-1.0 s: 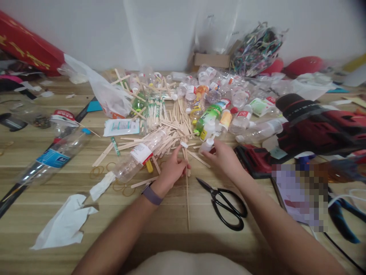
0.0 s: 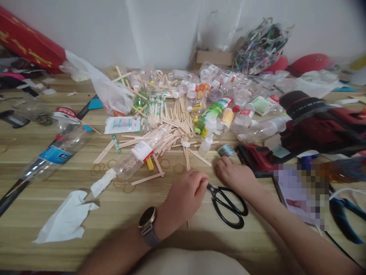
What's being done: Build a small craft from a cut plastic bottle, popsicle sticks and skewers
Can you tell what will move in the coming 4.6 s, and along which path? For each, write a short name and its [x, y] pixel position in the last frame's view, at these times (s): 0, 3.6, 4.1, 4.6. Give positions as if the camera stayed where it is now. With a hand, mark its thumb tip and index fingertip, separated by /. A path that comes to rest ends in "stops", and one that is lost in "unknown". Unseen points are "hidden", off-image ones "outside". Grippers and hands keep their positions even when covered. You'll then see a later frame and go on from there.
blue wire spool: [226, 150] [230, 150] [220, 143] [233, 148]
thin piece of wire: [210, 182] hidden hidden [193, 207]
right hand: [221, 167]/[222, 170] [235, 150]/[235, 149] [227, 147]/[225, 145] [211, 191]/[199, 174]

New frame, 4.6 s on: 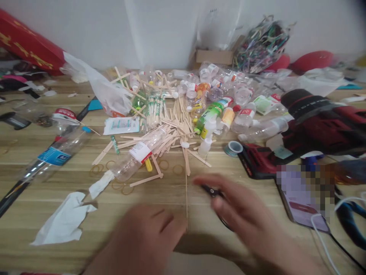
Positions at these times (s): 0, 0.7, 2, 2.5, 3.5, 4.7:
clear bottle with red and white label: [140, 153] [144, 147] [169, 187] [157, 193] [156, 195] [165, 184]
thin piece of wire: [192, 210] [179, 202] [177, 186] [186, 182] [183, 183] [191, 165]
left hand: [176, 229]/[180, 224] [146, 155]/[141, 144] [161, 175]/[175, 170] [151, 178]/[171, 175] [146, 176]/[166, 174] [153, 172]/[167, 175]
right hand: [210, 194]/[197, 176] [179, 196]/[181, 209] [181, 198]/[172, 196] [186, 184]/[179, 184] [185, 181]/[186, 185] [201, 168]/[200, 174]

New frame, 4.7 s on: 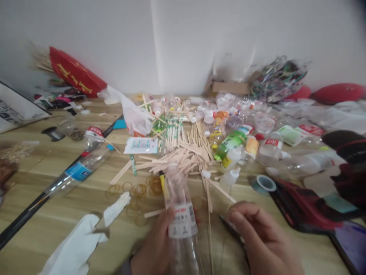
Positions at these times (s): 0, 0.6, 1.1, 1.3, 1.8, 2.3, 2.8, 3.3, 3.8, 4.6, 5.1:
clear bottle with red and white label: [182, 222] [184, 232] [184, 230] [186, 233] [188, 233] [191, 235] [191, 242] [192, 247] [193, 249] [192, 248] [190, 246]
thin piece of wire: [220, 206] [203, 210] [191, 210] [200, 209] [203, 204] [202, 207] [200, 209] [199, 212] [200, 212] [199, 206] [200, 206]
left hand: [174, 207]/[187, 211] [174, 208]/[193, 211] [175, 206]/[183, 211] [176, 208]/[186, 213] [179, 210]/[186, 193] [185, 221]/[190, 198] [188, 236]/[199, 213] [183, 235]/[206, 224] [181, 233]/[211, 232] [185, 221]/[210, 239] [177, 223]/[210, 239]
right hand: [234, 214]/[232, 221] [220, 215]/[217, 219] [203, 225]/[198, 229] [210, 219]/[208, 222] [214, 214]/[212, 219] [208, 214]/[207, 216] [204, 216]/[195, 210] [195, 217]/[198, 217] [193, 209]/[209, 216] [195, 206]/[202, 203] [196, 208]/[200, 202]

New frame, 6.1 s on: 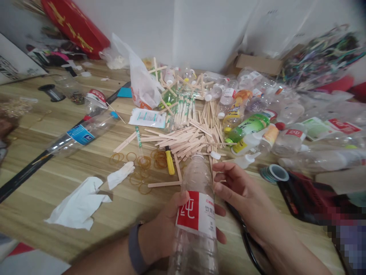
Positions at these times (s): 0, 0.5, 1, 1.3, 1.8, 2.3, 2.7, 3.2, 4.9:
thin piece of wire: [213, 178] [215, 178] [213, 181] [215, 179] hidden hidden hidden hidden [209, 217]
left hand: [185, 191]/[222, 215] [193, 195]/[225, 216] [193, 194]/[224, 219] [187, 191]/[223, 214] [190, 193]/[224, 223] [191, 192]/[224, 219] [194, 194]/[224, 224] [182, 187]/[212, 218] unknown
right hand: [211, 180]/[213, 169] [214, 179]/[213, 165] [207, 182]/[208, 164] [214, 179]/[212, 162] [211, 179]/[209, 163] [208, 183]/[209, 163] [210, 180]/[212, 163] [211, 187]/[210, 166] [233, 198]/[226, 185]

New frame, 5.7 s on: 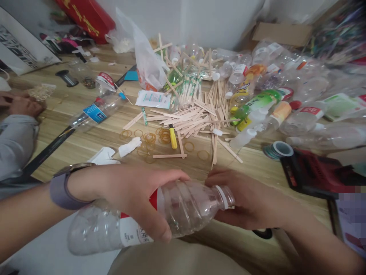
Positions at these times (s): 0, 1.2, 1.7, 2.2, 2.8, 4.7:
wooden skewer with white cap: [213, 162] [213, 162] [213, 162] [213, 162] [213, 162] [215, 174]
clear bottle with red and white label: [150, 216] [161, 196] [161, 181] [157, 195] [151, 205] [162, 190]
thin piece of wire: hidden [225, 176] [341, 132] [323, 137] [283, 143] [191, 193]
left hand: [172, 242]/[192, 187] [172, 216]/[185, 166] [182, 185]/[174, 142] [184, 183]/[173, 148] [175, 192]/[182, 158] [220, 149]/[221, 152]
right hand: [206, 209]/[215, 217] [244, 170]/[241, 175] [342, 124]/outside [359, 124]/[362, 130] [317, 127]/[319, 132] [219, 154]/[220, 145]

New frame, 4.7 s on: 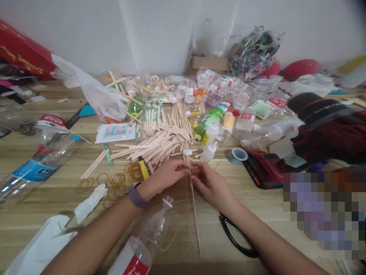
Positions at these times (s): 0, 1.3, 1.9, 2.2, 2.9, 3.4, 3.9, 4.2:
wooden skewer with white cap: [193, 202] [200, 215] [209, 217] [219, 215] [211, 214] [210, 225] [203, 219] [208, 218]
thin piece of wire: [174, 237] [202, 209] [207, 209] [184, 218] [181, 229] [182, 230] [188, 216] [191, 217]
left hand: [191, 171]/[194, 173] [186, 179]/[189, 183] [188, 180]/[186, 186] [186, 178]/[186, 186] [189, 181]/[186, 186] [191, 181]/[187, 185] [191, 176]/[191, 183] [194, 176]/[196, 184]
right hand: [192, 177]/[190, 167] [190, 187]/[190, 166] [190, 188]/[189, 169] [190, 187]/[189, 169] [192, 188]/[189, 188] [194, 187]/[186, 190] [199, 173]/[201, 174] [199, 173]/[200, 175]

